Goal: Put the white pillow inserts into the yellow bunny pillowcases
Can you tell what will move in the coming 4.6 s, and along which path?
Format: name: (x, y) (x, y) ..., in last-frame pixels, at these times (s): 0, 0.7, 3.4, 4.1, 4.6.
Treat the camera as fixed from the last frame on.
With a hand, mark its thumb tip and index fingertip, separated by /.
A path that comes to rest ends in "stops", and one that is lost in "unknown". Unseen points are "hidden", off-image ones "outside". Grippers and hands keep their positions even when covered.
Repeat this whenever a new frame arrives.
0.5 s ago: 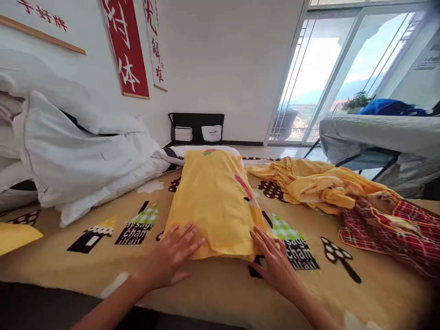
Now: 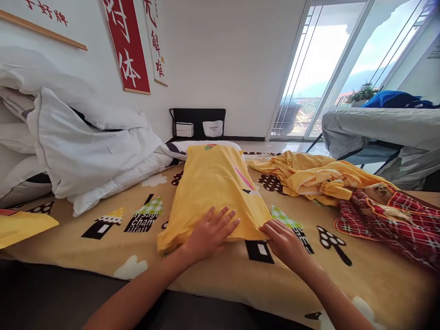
yellow bunny pillowcase: (212, 192) (212, 193) (246, 231) (243, 224) (247, 225)
white pillow insert: hidden hidden (224, 201) (230, 195) (229, 200)
left hand: (228, 244)/(235, 221) (215, 224)/(221, 210) (170, 208)/(169, 201) (171, 173)/(169, 181) (172, 191)/(166, 197)
right hand: (276, 234)/(263, 236) (252, 215)/(248, 194) (177, 221)/(175, 224) (191, 225)/(183, 223) (185, 230)/(176, 222)

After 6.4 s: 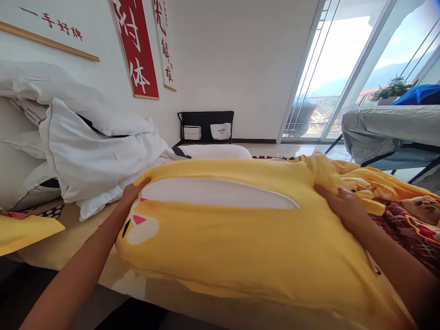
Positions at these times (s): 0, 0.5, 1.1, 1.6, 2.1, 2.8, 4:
yellow bunny pillowcase: (237, 234) (229, 243) (227, 246) (222, 249) (226, 238) (225, 231) (223, 232)
white pillow insert: (220, 193) (216, 209) (217, 212) (212, 213) (223, 198) (218, 197) hidden
left hand: (156, 179)/(154, 188) (171, 188)/(166, 186) (202, 198)/(203, 191) (172, 220)/(165, 220) (181, 192)/(174, 201) (178, 190)/(180, 194) (168, 183)/(162, 189)

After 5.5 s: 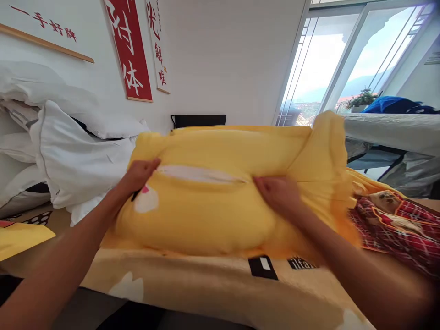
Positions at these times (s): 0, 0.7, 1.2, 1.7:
yellow bunny pillowcase: (220, 197) (216, 229) (220, 236) (220, 242)
white pillow insert: (201, 174) (205, 196) (208, 209) (208, 213)
left hand: (158, 167)/(145, 179) (157, 163)/(151, 178) (175, 199)/(165, 211) (172, 202)/(165, 214)
right hand: (258, 181)/(271, 195) (259, 175)/(272, 192) (252, 211)/(257, 227) (252, 213)/(261, 229)

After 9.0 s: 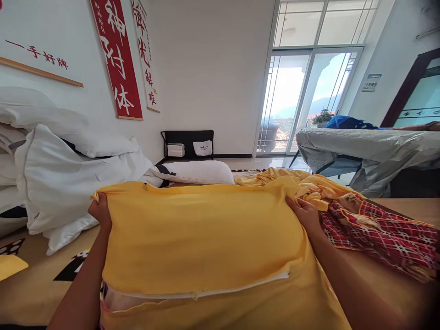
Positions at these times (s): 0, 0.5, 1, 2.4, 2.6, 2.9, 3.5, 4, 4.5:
yellow bunny pillowcase: (210, 252) (214, 260) (210, 263) (215, 258) (213, 259) (207, 250) (203, 254) (199, 253) (195, 258)
white pillow insert: (137, 299) (127, 317) outside (129, 291) (122, 292) (129, 249) (194, 221) (196, 222) (192, 224)
left hand: (102, 194)/(103, 203) (92, 197)/(94, 206) (75, 205)/(82, 213) (128, 211)/(126, 219) (127, 202)/(124, 215) (123, 188)/(121, 198) (145, 215)/(146, 212) (144, 239)/(148, 224) (153, 239)/(156, 225)

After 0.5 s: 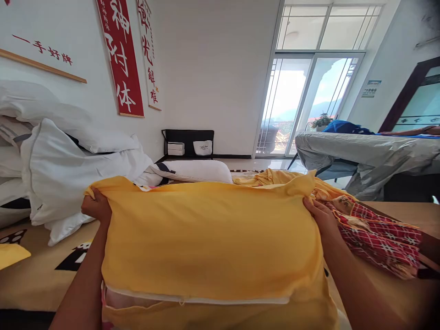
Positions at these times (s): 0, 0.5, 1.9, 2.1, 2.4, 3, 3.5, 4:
yellow bunny pillowcase: (210, 252) (206, 254) (211, 250) (208, 251) (203, 244) (199, 249) (196, 247) (192, 251)
white pillow insert: (127, 300) (128, 312) (129, 277) (123, 278) (129, 240) (192, 217) (193, 218) (190, 219)
left hand: (94, 190)/(96, 199) (78, 197)/(85, 205) (129, 205)/(126, 213) (128, 196)/(125, 209) (123, 183)/(121, 192) (145, 210)/(145, 207) (143, 233)/(147, 218) (152, 232)/(155, 219)
right hand: (298, 200)/(290, 201) (294, 200)/(293, 197) (297, 192)/(297, 203) (291, 190)/(291, 198) (276, 183)/(275, 189) (250, 214)/(250, 209) (261, 253)/(258, 239) (215, 244)/(211, 229)

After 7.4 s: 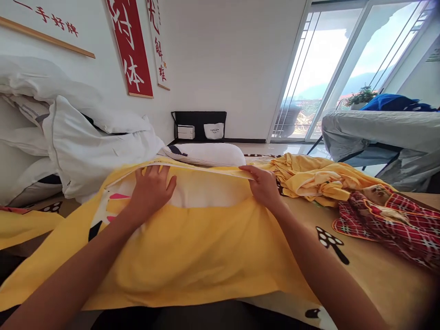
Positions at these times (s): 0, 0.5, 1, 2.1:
yellow bunny pillowcase: (192, 234) (199, 244) (193, 235) (194, 228)
white pillow insert: (203, 191) (182, 207) hidden (188, 210)
left hand: (173, 175)/(169, 169) (217, 210)/(218, 206) unknown
right hand: (252, 180)/(239, 169) (234, 195)/(230, 192) (254, 178)/(248, 173) (258, 180)/(251, 174)

